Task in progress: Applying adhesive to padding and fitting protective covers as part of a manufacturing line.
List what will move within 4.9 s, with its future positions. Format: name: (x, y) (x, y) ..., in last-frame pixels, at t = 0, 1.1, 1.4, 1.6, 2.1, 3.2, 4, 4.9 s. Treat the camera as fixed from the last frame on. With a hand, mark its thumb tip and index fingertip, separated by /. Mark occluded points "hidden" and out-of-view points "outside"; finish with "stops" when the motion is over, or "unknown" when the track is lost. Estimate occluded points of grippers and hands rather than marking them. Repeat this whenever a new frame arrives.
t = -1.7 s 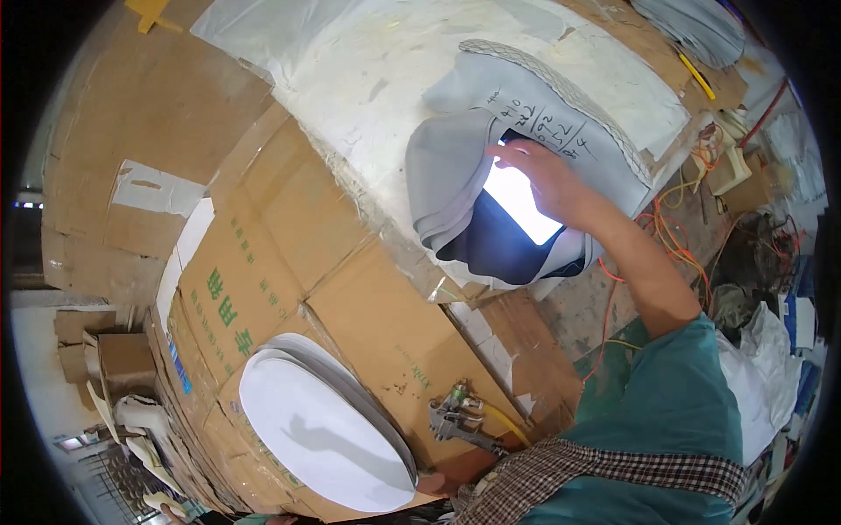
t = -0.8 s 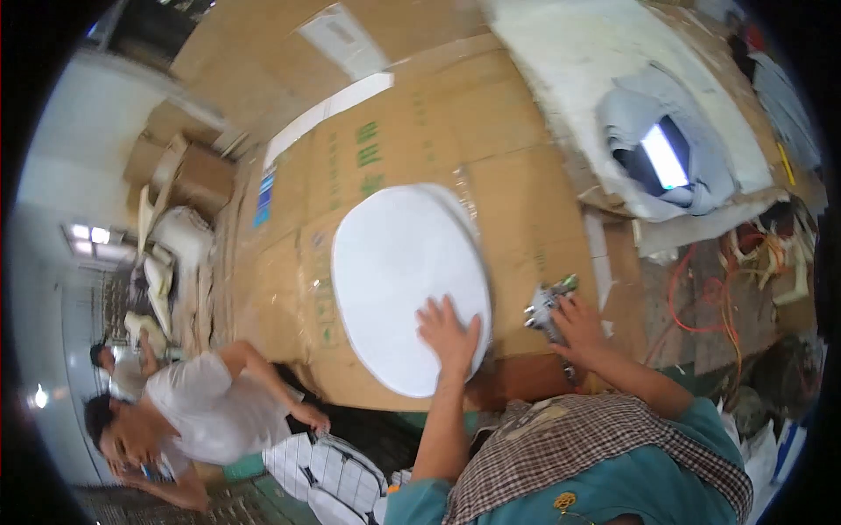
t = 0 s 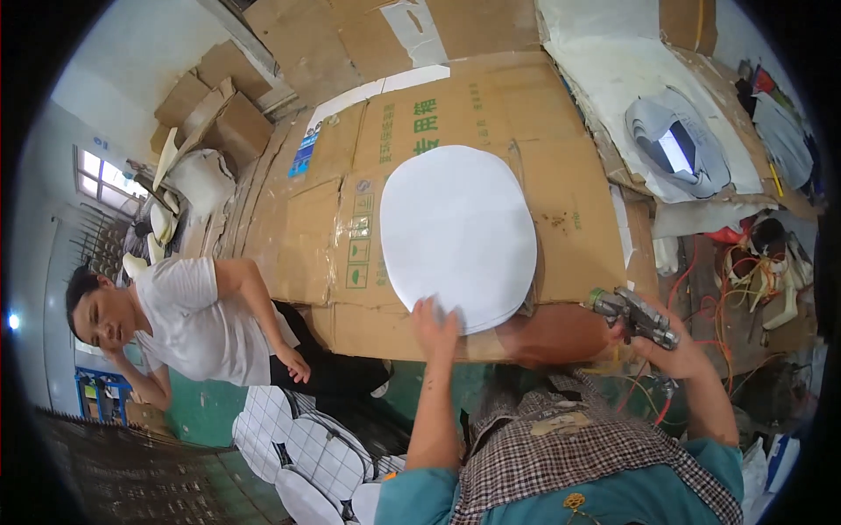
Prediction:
metal spray gun: (636, 316) (667, 394) (657, 409) (678, 362) (674, 337) (688, 318) (678, 332) (670, 372)
white oval fabric sheet: (457, 236) (457, 236) (457, 236) (457, 236) (461, 238) (460, 233) (457, 230) (291, 413)
left hand: (453, 313)/(430, 299) (419, 410)/(422, 408) (406, 394)/(406, 393) (406, 374)/(403, 370) (430, 312)/(423, 308) (446, 306)/(440, 304) (453, 297)/(437, 286) (221, 419)/(215, 403)
right hand: (632, 344)/(625, 297) (652, 416)/(661, 363) (645, 435)/(648, 387) (660, 393)/(666, 341) (660, 365)/(664, 315) (676, 355)/(674, 307) (668, 362)/(666, 308) (661, 397)/(660, 347)

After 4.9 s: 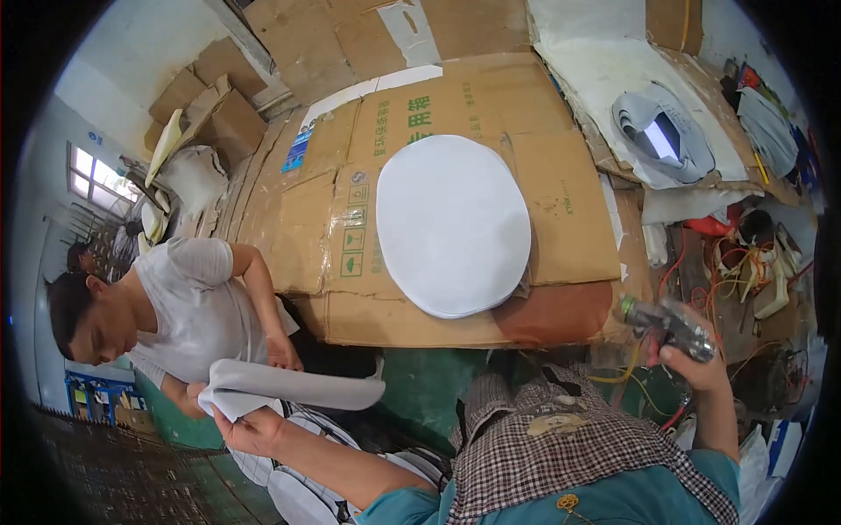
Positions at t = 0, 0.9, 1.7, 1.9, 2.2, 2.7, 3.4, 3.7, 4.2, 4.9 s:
metal spray gun: (671, 328) (682, 353) (672, 296) (688, 281) (691, 305) (632, 254) (561, 278) stops
white oval fabric sheet: (289, 387) (339, 453) (339, 453) (339, 453) (339, 453) (339, 453) hidden hidden hidden hidden
white oval fabric sheet: (453, 226) (453, 227) (456, 219) (455, 221) (456, 219) (464, 212) (506, 169) (468, 109) hidden hidden
left hand: (212, 407)/(207, 389) (433, 305)/(416, 299) (430, 293)/(425, 292) (450, 291)/(436, 287) (450, 291)/(432, 282) (391, 274)/(377, 261) (289, 330)/(287, 319) (263, 355)/(271, 355) (327, 278)/(320, 261) (347, 257)/(341, 236)
right hand: (666, 352)/(658, 306) (680, 377)/(673, 330) (670, 316)/(665, 272) (678, 306)/(675, 268) (686, 330)/(678, 285) (627, 273)/(629, 238) (667, 150)/(663, 133) (653, 147)/(647, 133) (664, 145)/(656, 129) (666, 148)/(659, 131)

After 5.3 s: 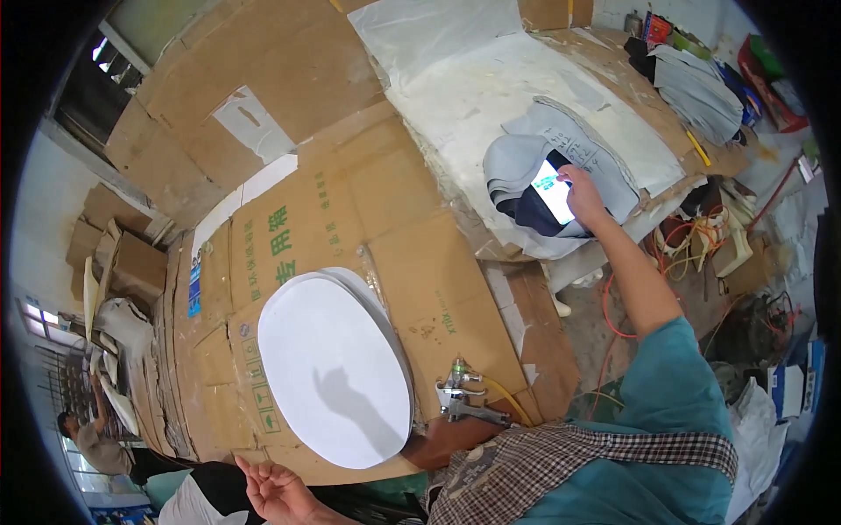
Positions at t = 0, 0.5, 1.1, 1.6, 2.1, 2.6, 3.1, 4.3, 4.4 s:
metal spray gun: (461, 394) (461, 394) (453, 393) (465, 378) (498, 457) (539, 487) (560, 508) (575, 484) (563, 486)
left hand: (246, 479)/(236, 455) (246, 480)/(237, 454) (363, 416)/(346, 406) (405, 403)/(375, 389) (367, 490)/(369, 489) (401, 501)/(402, 498) (400, 496)/(400, 493) (346, 439)/(343, 439) (344, 437)/(343, 439)
right hand: (577, 187)/(563, 173) (557, 185)/(541, 172) (465, 401)/(454, 376) (484, 409)/(465, 389) (490, 498)/(471, 461) outside/(511, 490) outside/(539, 511) outside/(548, 484) outside/(533, 490)

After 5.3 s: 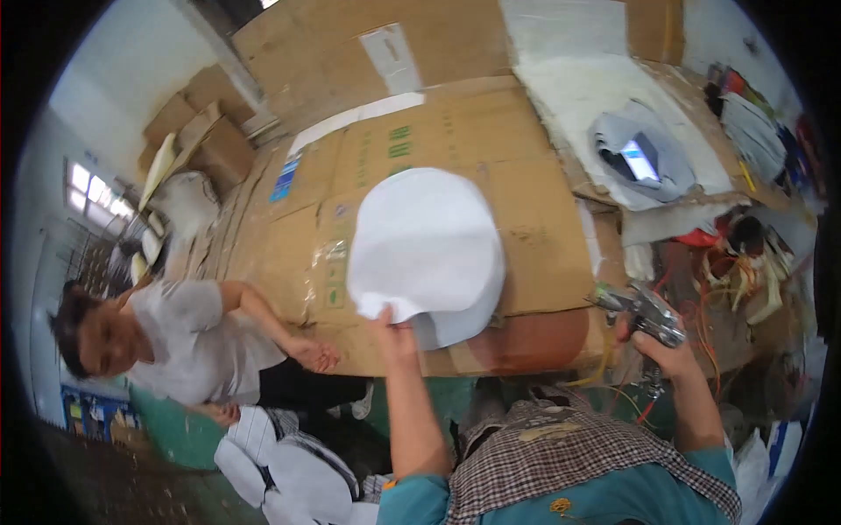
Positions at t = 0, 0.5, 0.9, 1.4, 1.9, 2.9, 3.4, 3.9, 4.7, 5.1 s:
metal spray gun: (644, 312) (640, 340) (646, 364) (666, 370) (669, 352) (657, 368) (652, 345) (652, 342) (653, 327) (650, 345)
white oval fabric sheet: (423, 245) (298, 398) (269, 401) (241, 457) (241, 457) (241, 457) (241, 457) (241, 457) hidden hidden
white oval fabric sheet: hidden (430, 259) (430, 259) (430, 259) (430, 259) (429, 258) (430, 256) (431, 254) (377, 294) (288, 386)
left hand: (388, 307)/(375, 295) (244, 395)/(246, 371) (210, 436)/(205, 418) (257, 411)/(263, 404) (315, 377)/(316, 372) (410, 331)/(398, 328) (407, 328)/(406, 329) (419, 322)/(410, 321) (329, 335)/(321, 320) (241, 417)/(236, 401)
right hand: (637, 337)/(628, 292) (635, 368)/(628, 323) (641, 394)/(637, 340) (658, 394)/(657, 343) (663, 376)/(662, 327) (650, 399)/(642, 352) (644, 371)/(637, 322) (653, 366)/(642, 317) (654, 352)/(644, 305) (643, 373)/(635, 323)

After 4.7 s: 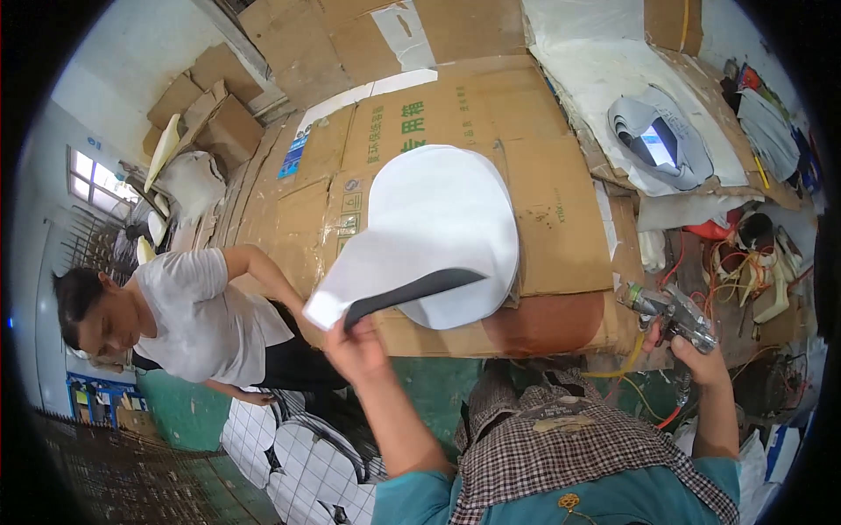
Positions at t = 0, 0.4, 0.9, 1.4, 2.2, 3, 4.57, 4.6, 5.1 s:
metal spray gun: (674, 315) (672, 334) (676, 350) (691, 342) (673, 344) (677, 309) (673, 344) (676, 338) (676, 332)
white oval fabric sheet: (388, 273) (294, 371) (284, 375) (246, 398) (246, 398) (246, 398) hidden hidden hidden
white oval fabric sheet: (444, 217) (444, 217) (444, 217) (444, 217) (441, 237) (441, 231) (239, 448) stops
left hand: (337, 316)/(329, 300) (245, 404)/(240, 387) (242, 408)/(236, 392) (299, 375)/(309, 364) (418, 317)/(409, 313) (437, 304)/(426, 301) (247, 417)/(251, 394) (252, 410)/(258, 388) (324, 350)/(329, 349)
right hand: (675, 341)/(664, 292) (664, 362)/(656, 310) (668, 383)/(664, 330) (684, 366)/(687, 318) (665, 367)/(660, 318) (671, 330)/(668, 284) (663, 375)/(656, 323) (665, 372)/(660, 319) (664, 366)/(666, 316)

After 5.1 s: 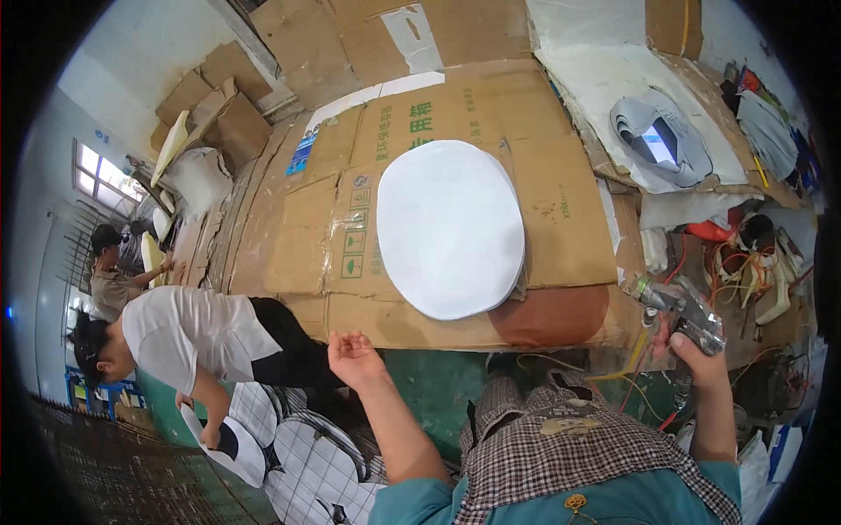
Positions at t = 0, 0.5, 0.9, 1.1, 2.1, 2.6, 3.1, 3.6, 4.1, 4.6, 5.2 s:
metal spray gun: (682, 311) (686, 352) (700, 336) (684, 341) (699, 314) (694, 290) (658, 280) (662, 283) (675, 320) (699, 326) (705, 318)
white oval fabric sheet: (451, 230) (451, 230) (451, 230) (450, 228) (448, 227) (453, 225) (433, 195) (314, 353) (232, 283) (182, 347) (182, 347)
left hand: (332, 337)/(337, 336) (379, 333)/(373, 326) (415, 312)/(410, 306) (428, 306)/(417, 303) (428, 305)/(424, 306) (429, 296)/(428, 297) (410, 215)/(394, 210) (270, 329)/(247, 324) (229, 392)/(230, 375) (262, 386)/(268, 380) (396, 311)/(389, 307)
right hand: (672, 344)/(671, 297) (681, 381)/(675, 326) (695, 356)/(692, 306) (679, 371)/(671, 318) (692, 339)/(685, 291) (685, 315)/(681, 270) (658, 304)/(650, 280) (664, 306)/(649, 263) (677, 347)/(661, 301) (695, 357)/(688, 306) (698, 343)/(693, 295)

